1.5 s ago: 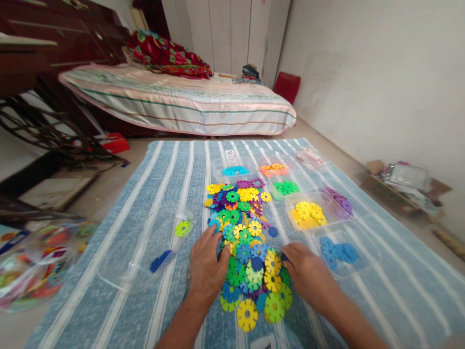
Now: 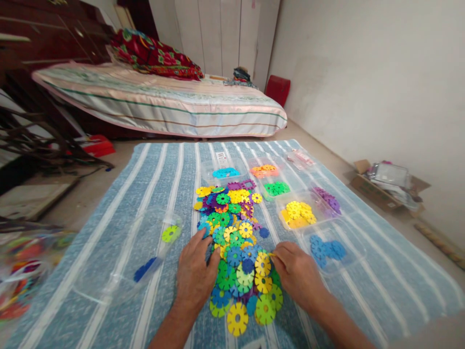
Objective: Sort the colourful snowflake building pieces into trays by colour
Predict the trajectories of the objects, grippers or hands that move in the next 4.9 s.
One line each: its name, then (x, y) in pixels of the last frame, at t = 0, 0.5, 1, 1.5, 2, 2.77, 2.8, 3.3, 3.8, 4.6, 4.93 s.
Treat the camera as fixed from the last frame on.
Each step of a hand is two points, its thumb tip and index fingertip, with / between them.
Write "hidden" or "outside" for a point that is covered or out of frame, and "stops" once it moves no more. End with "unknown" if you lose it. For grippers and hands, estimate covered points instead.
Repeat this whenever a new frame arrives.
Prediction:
dark blue snowflake piece: (248, 266) (248, 266) (248, 266) (249, 268) (248, 274) (211, 265) (202, 260) (137, 277) hidden hidden hidden
dark blue snowflake piece: (264, 233) (264, 233) (264, 233) (264, 233) (264, 233) (264, 233) (264, 233) (264, 233) (262, 233) (249, 262) (246, 268)
dark blue snowflake piece: (277, 261) (277, 261) (275, 264) (268, 269) (259, 276) hidden hidden hidden hidden hidden hidden
left hand: (216, 248)/(214, 241) (216, 248)/(214, 241) (216, 249)/(213, 242) (247, 273)/(248, 267) (251, 279)/(250, 287) (212, 269)/(206, 285) (199, 265)/(193, 281) (129, 265)/(128, 275) (183, 257)/(185, 256) (241, 261)/(244, 259) (239, 267)/(241, 266)
right hand: (276, 254)/(273, 265) (287, 248)/(282, 251) (286, 266)/(281, 271) (286, 263)/(281, 268) (273, 266)/(268, 264) (267, 268)/(260, 260) (268, 267)/(261, 260) (277, 251)/(271, 250) (265, 237)/(267, 238) (256, 256)/(258, 274) (258, 256)/(254, 268)

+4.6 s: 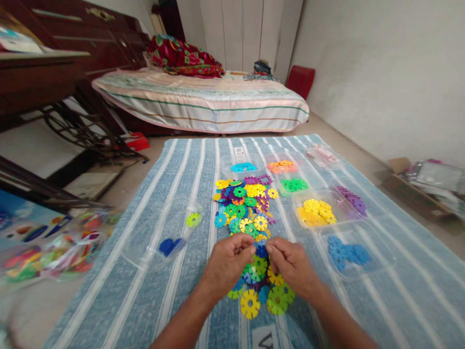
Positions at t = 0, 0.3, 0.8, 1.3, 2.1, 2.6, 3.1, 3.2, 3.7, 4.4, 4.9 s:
dark blue snowflake piece: (262, 251) (259, 256) (164, 237) hidden hidden hidden hidden hidden hidden hidden hidden
yellow snowflake piece: (276, 258) (276, 258) (276, 258) (278, 253) (270, 250) (267, 251) (266, 250) (267, 250) (269, 247) (323, 204) hidden
blue snowflake piece: hidden hidden hidden hidden (264, 256) (254, 255) (247, 244) stops
left hand: (254, 249)/(257, 248) (252, 254)/(254, 254) (160, 234)/(164, 235) (224, 248)/(226, 251) (260, 262)/(263, 253) (251, 256)/(252, 252) (241, 246)/(240, 240) (241, 245)/(240, 240) (240, 245)/(241, 239) (242, 247)/(241, 240) (243, 247)/(242, 243)
right hand: (269, 247)/(271, 264) (271, 247)/(267, 258) (278, 269)/(275, 254) (289, 253)/(279, 255) (271, 253)/(267, 259) (270, 247)/(262, 246) (271, 246)/(263, 242) (272, 246)/(263, 242) (277, 244)/(267, 240) (328, 203)/(326, 194) (254, 246)/(249, 250)

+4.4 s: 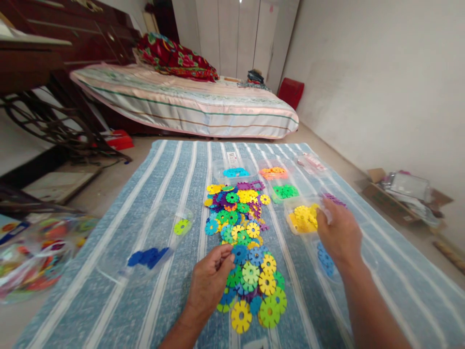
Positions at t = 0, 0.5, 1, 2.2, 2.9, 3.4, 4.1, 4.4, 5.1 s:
blue snowflake piece: (239, 254) (240, 253) (258, 255) hidden hidden hidden hidden hidden hidden
blue snowflake piece: (256, 256) hidden hidden (255, 261) (333, 254) hidden hidden hidden hidden
blue snowflake piece: hidden hidden hidden (241, 254) (241, 254) (241, 254) (273, 251) (331, 255) hidden
left hand: (234, 256)/(234, 249) (236, 257)/(235, 251) (239, 259)/(241, 259) (222, 251)/(221, 243) (223, 252)/(223, 245) (222, 253)/(223, 245) (223, 252)/(224, 246) (223, 252)/(224, 247) (227, 255)/(229, 250)
right hand: (319, 211)/(318, 201) (248, 254)/(242, 259) (268, 254)/(263, 262) (259, 257)/(256, 260) (320, 245)/(316, 245) (244, 259)/(242, 251) (283, 245)/(279, 249) (334, 244)/(335, 247) (261, 262)/(259, 265)

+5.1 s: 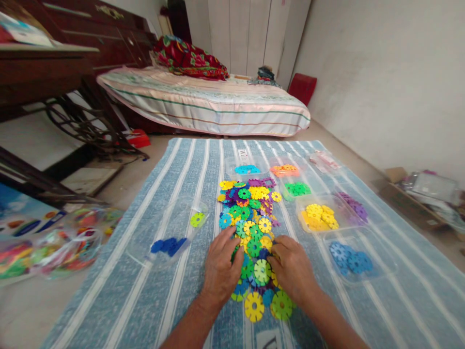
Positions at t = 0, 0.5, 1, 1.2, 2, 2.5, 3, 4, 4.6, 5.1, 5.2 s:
dark blue snowflake piece: (264, 254) (247, 244) (228, 232) (188, 228) hidden hidden hidden hidden hidden hidden hidden
yellow snowflake piece: (280, 257) (280, 257) (280, 257) (280, 256) (293, 247) hidden hidden hidden hidden hidden hidden
lime green snowflake piece: (262, 270) (262, 270) (262, 270) (262, 270) (262, 270) (262, 270) (262, 270) (263, 274) (264, 283) (188, 221) (188, 223)
left hand: (239, 247)/(241, 242) (249, 255)/(252, 249) (223, 237)/(225, 236) (186, 227)/(183, 233) (239, 246)/(241, 238) (235, 245)/(236, 238) (235, 246)/(235, 241) (237, 249)/(239, 245) (261, 276)/(265, 281) (182, 216)/(184, 224) (181, 215)/(181, 221)
right hand: (272, 256)/(270, 259) (268, 257)/(262, 259) (281, 248)/(275, 243) (282, 261)/(279, 247) (298, 242)/(296, 247) (288, 264)/(284, 262) (280, 284)/(278, 277) (261, 283)/(259, 267) (267, 274)/(265, 286) (285, 269)/(279, 265) (291, 272)/(286, 270)

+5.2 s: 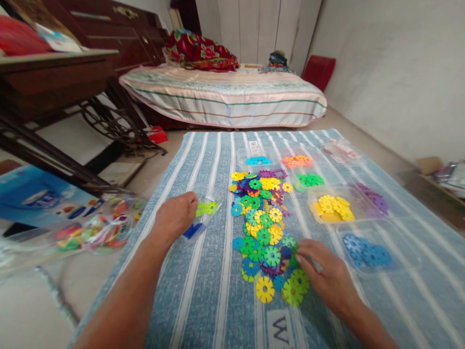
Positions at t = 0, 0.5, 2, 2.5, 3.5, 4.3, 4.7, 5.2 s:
lime green snowflake piece: (293, 291) (293, 288) (203, 211) hidden hidden hidden hidden hidden
lime green snowflake piece: hidden hidden (300, 282) (299, 282) (199, 205) hidden hidden hidden
green snowflake piece: (272, 256) (272, 256) (272, 256) (272, 256) (272, 256) (271, 255) (290, 248) (282, 240)
left hand: (195, 201)/(196, 208) (206, 203)/(204, 202) (195, 204)/(194, 211) (219, 211)/(220, 214) (193, 203)/(197, 199) (237, 232)/(237, 230) (238, 235)/(239, 233) (240, 237)/(244, 237)
right hand: (300, 258)/(295, 256) (295, 294)/(295, 268) (302, 285)/(299, 270) (301, 276)/(302, 283) (289, 262)/(284, 261) (275, 260)/(271, 251) (280, 247)/(280, 254) (269, 236)/(268, 228)

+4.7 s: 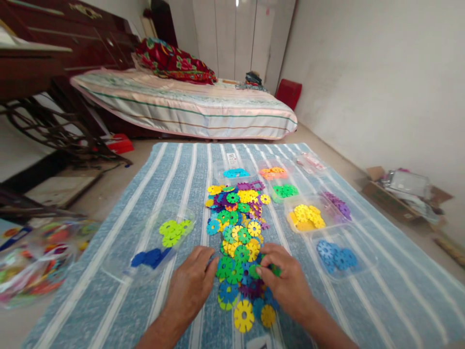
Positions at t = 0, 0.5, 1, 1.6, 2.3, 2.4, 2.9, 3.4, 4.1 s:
green snowflake piece: (270, 267) (263, 260) hidden hidden hidden hidden hidden hidden hidden
green snowflake piece: hidden hidden (241, 260) (232, 266) (225, 260) (229, 254) (286, 189) hidden hidden
left hand: (215, 258)/(217, 256) (217, 261)/(222, 260) (220, 265)/(224, 262) (217, 264)/(223, 262) (218, 262)/(223, 260) (218, 262)/(223, 259) (219, 267)/(223, 261) (222, 270)/(225, 257) (221, 269)/(226, 262)
right hand: (261, 267)/(261, 274) (249, 257)/(247, 247) (240, 278)/(236, 282) (234, 264)/(233, 255) (232, 272)/(224, 273) (236, 266)/(229, 269) (259, 222)/(256, 216) (242, 265)/(240, 254) (253, 248)/(250, 244)

